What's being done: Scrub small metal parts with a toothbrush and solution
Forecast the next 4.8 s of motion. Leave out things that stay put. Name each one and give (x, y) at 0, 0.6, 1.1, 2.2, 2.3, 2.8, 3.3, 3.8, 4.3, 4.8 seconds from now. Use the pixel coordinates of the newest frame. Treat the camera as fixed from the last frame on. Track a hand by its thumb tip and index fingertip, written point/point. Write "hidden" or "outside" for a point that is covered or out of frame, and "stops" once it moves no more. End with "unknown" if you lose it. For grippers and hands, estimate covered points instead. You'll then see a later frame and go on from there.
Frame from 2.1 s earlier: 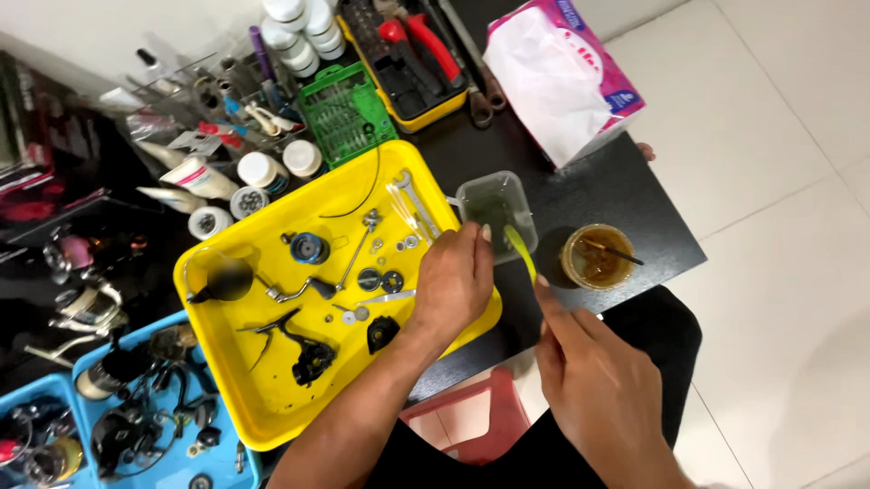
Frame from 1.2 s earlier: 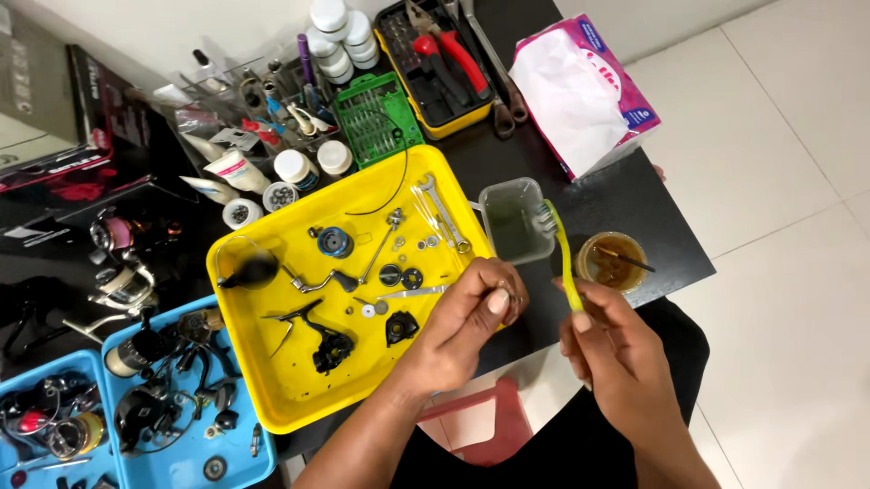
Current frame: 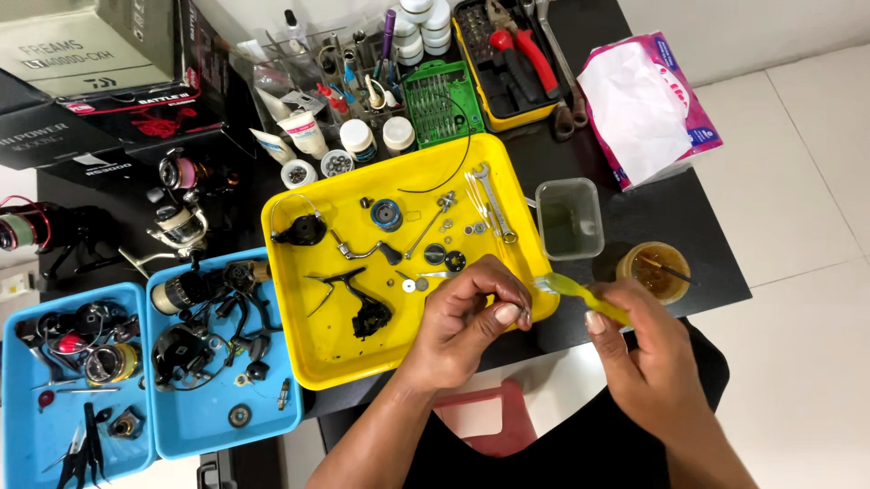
yellow-green toothbrush: (593, 302) (619, 307) (630, 286) (619, 260) (633, 256) (641, 267) (540, 304) (499, 321) (498, 303) (500, 275)
tiny metal reel part: (522, 315) (570, 305) (584, 285) hidden hidden hidden (489, 340) (460, 361) (471, 334) (471, 310)
left hand: (513, 308)/(516, 307) (568, 300)/(564, 303) (587, 270)/(592, 275) (581, 251)/(583, 267) (584, 248)/(578, 270) (566, 271)/(567, 285) (475, 339)/(484, 339) (435, 365)/(444, 357) (463, 339)/(459, 338) (463, 315)/(461, 319)
right hand: (591, 319)/(589, 300) (636, 313)/(617, 300) (637, 284)/(633, 282) (629, 257)/(622, 260) (649, 252)/(637, 260) (652, 284)/(636, 287) (524, 338)/(542, 358) (483, 359)/(509, 372) (484, 332)/(524, 357) (481, 306)/(484, 330)

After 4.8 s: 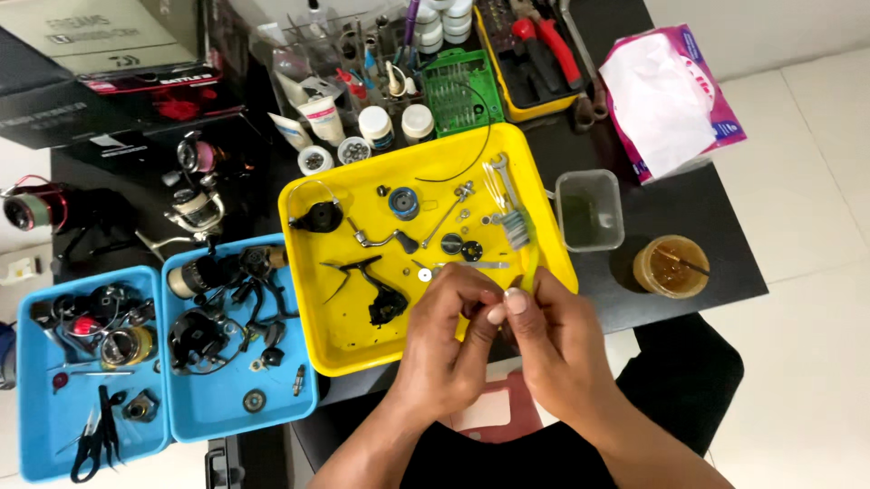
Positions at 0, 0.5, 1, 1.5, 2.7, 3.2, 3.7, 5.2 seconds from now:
yellow-green toothbrush: (531, 265) (535, 283) (568, 267) (613, 247) (588, 250) stops
left hand: (497, 304)/(493, 307) (508, 306)/(502, 310) (456, 281)/(459, 289) (438, 288)/(448, 298) (482, 323)/(482, 325) (438, 298)/(442, 298) (399, 239)/(412, 256) (352, 251)/(358, 253)
right hand: (512, 295)/(511, 320) (515, 312)/(543, 337) (573, 295)/(577, 291) (618, 267)/(624, 251) (494, 291)/(486, 272) (445, 303)/(446, 293) (461, 265)/(462, 245) (417, 97)/(417, 72)

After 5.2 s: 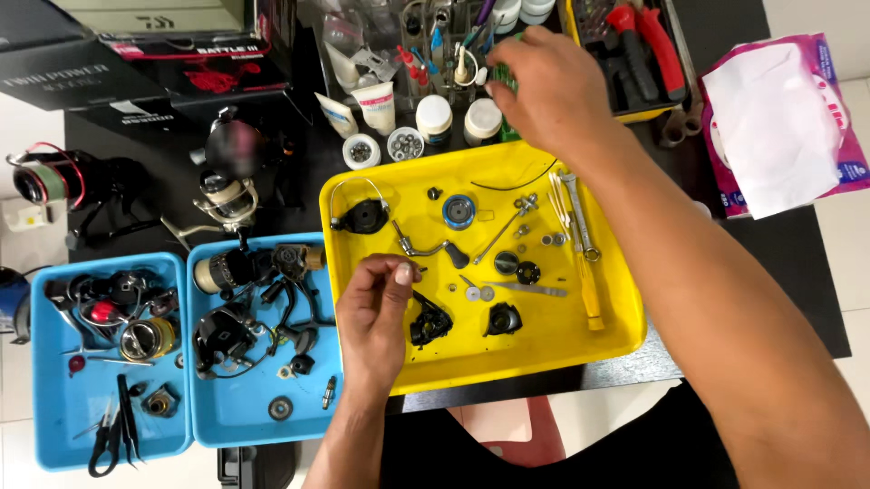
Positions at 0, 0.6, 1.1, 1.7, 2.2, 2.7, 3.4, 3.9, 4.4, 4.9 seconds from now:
tiny metal reel part: hidden hidden hidden hidden (596, 371) (608, 370) (660, 447) (667, 458) (649, 475) (637, 482)
small dark sanding strip: hidden hidden hidden (597, 238) (620, 362) (615, 359) (640, 399) (638, 401) (644, 451) (651, 412)
left hand: (406, 269)/(410, 270) (441, 258)/(445, 260) (452, 257)/(456, 260) (567, 310)/(565, 309) (583, 367)/(577, 366) (592, 378)/(590, 368) (643, 455)/(646, 442) (644, 454)/(648, 449) (639, 472)/(634, 458) (623, 483)/(612, 462)
right hand: (490, 86)/(492, 56) (496, 73)/(494, 51) (493, 31)/(490, 33) (628, 234)/(627, 228) (673, 340)/(666, 322) (631, 376)/(611, 344) (648, 420)/(654, 401) (648, 418)/(662, 413) (660, 477)/(679, 475) (668, 437)/(683, 427)

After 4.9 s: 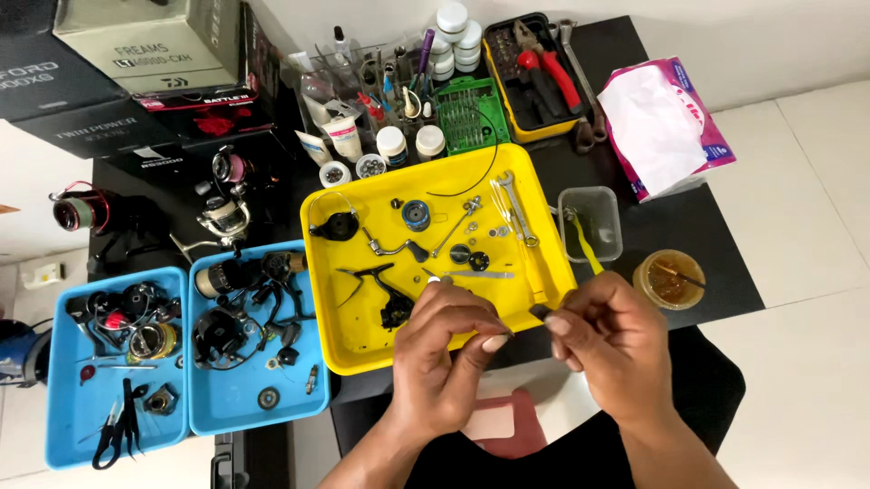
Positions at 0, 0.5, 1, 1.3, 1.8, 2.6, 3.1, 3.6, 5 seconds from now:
tiny metal reel part: (510, 334) (513, 338) (516, 333) (515, 334) (514, 333) (513, 332) (513, 333) (508, 333) (433, 322)
small dark sanding strip: (541, 312) (518, 345) (529, 323) (529, 324) (506, 339) (530, 313) (515, 341) (524, 339) (477, 314)
left hand: (496, 332)/(496, 328) (503, 332)/(501, 329) (503, 331)/(506, 330) (502, 327)/(502, 330) (504, 335)/(507, 334) (497, 327)/(503, 334) (502, 332)/(509, 340) (494, 327)/(498, 338) (416, 319)/(432, 331)
right hand: (550, 324)/(568, 323) (522, 356)/(548, 342) (535, 339)/(560, 331) (536, 329)/(563, 319) (513, 352)/(542, 332) (540, 322)/(565, 310) (515, 352)/(546, 330) (527, 350)/(556, 333) (485, 317)/(506, 305)

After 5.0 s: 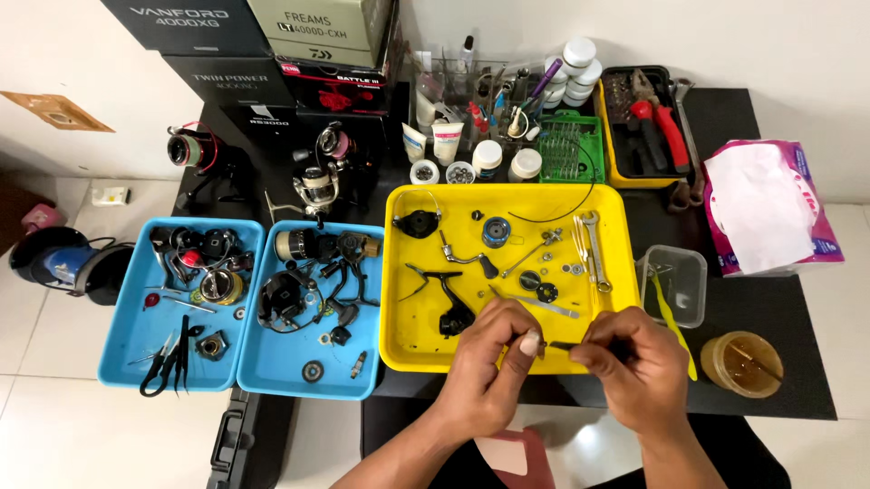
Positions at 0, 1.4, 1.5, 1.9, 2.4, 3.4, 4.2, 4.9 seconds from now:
tiny metal reel part: (541, 345) (578, 362) (579, 361) (563, 343) (554, 333) (577, 312) (632, 354) (589, 364)
small dark sanding strip: (561, 346) (580, 369) (582, 377) (562, 349) (563, 344) (578, 314) (630, 358) (589, 373)
left hand: (530, 338)/(532, 353) (570, 351)/(568, 372) (570, 350)/(566, 368) (555, 334)/(555, 351) (545, 317)/(546, 337) (571, 309)/(563, 337) (630, 345)/(614, 376) (580, 357)/(578, 367)
right hand: (572, 353)/(594, 346) (594, 369)/(613, 362) (582, 390)/(606, 379) (559, 356)/(579, 345) (564, 352)/(587, 339) (586, 321)/(605, 322) (643, 366)/(659, 365) (592, 377)/(613, 374)

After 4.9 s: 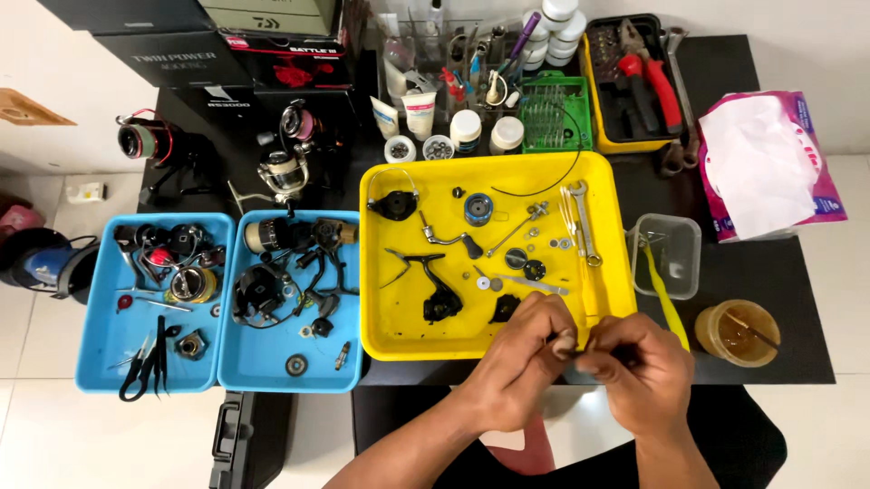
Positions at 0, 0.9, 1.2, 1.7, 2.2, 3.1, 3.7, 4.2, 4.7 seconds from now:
tiny metal reel part: (571, 350) hidden hidden hidden hidden (572, 291) (575, 253) (567, 263) (560, 272)
small dark sanding strip: (575, 355) (454, 292) (458, 300) (488, 294) (532, 292) (567, 307) (580, 269) (570, 280) (569, 286)
left hand: (561, 344)/(559, 354) (418, 304)/(424, 307) (434, 305)/(431, 305) (461, 293)/(466, 295) (507, 298)/(504, 306) (565, 281)/(562, 297) (568, 247)/(567, 266) (561, 254)/(561, 277) (552, 272)/(549, 298)
right hand: (579, 359)/(600, 354) (463, 286)/(479, 291) (465, 298)/(483, 299) (496, 292)/(514, 296) (543, 295)/(559, 300) (563, 302)/(583, 303) (592, 272)/(604, 278) (579, 278)/(592, 284) (577, 284)/(590, 292)

